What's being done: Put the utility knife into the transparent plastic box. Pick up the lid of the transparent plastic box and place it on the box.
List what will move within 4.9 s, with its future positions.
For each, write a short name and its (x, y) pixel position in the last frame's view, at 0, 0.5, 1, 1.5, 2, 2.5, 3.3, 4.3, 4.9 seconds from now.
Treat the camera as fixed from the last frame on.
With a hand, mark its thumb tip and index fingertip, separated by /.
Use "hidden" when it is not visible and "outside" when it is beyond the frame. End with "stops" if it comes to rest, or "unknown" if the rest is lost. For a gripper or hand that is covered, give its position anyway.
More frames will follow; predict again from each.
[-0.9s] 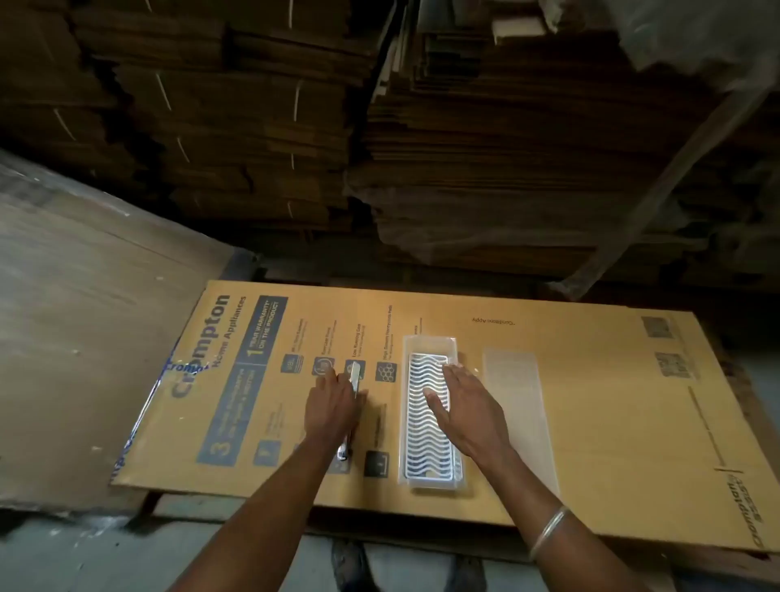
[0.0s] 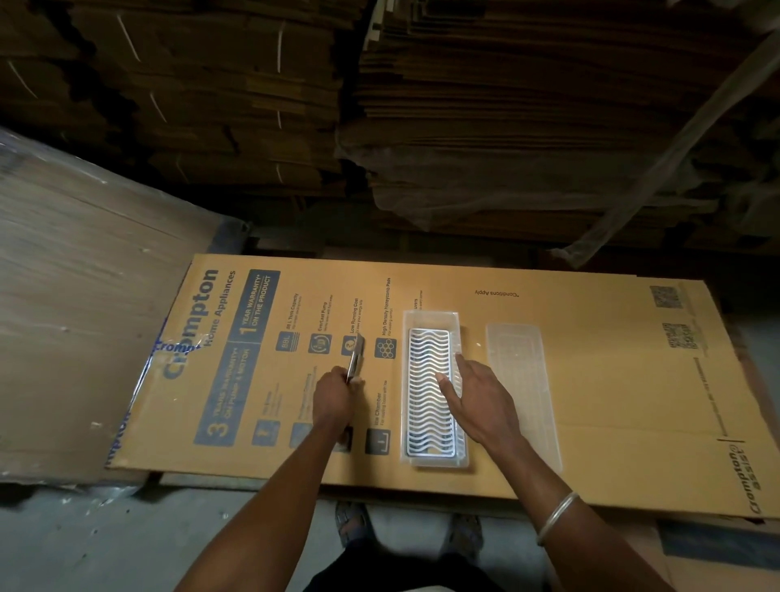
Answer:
metal utility knife: (351, 377) (351, 361) (362, 365) (430, 374) (433, 390) (433, 393) (426, 403) stops
transparent plastic lid: (524, 394) (524, 394) (524, 394) (524, 394) (524, 394) (525, 394) (513, 382) (435, 385) (435, 385)
left hand: (353, 377)/(347, 379) (349, 361)/(349, 345) (359, 377)/(354, 340) (423, 364)/(429, 376) (423, 382)/(430, 377) (423, 379)/(432, 372) (404, 376)/(401, 370) (410, 458)/(399, 431) (409, 461)/(398, 414)
right hand: (443, 374)/(460, 353) (441, 369)/(457, 347) (444, 369)/(460, 346) (502, 366)/(517, 354) (516, 376)/(530, 369) (497, 400)/(522, 383) (477, 391)/(530, 359) (400, 395)/(454, 350) (452, 388)/(451, 343)

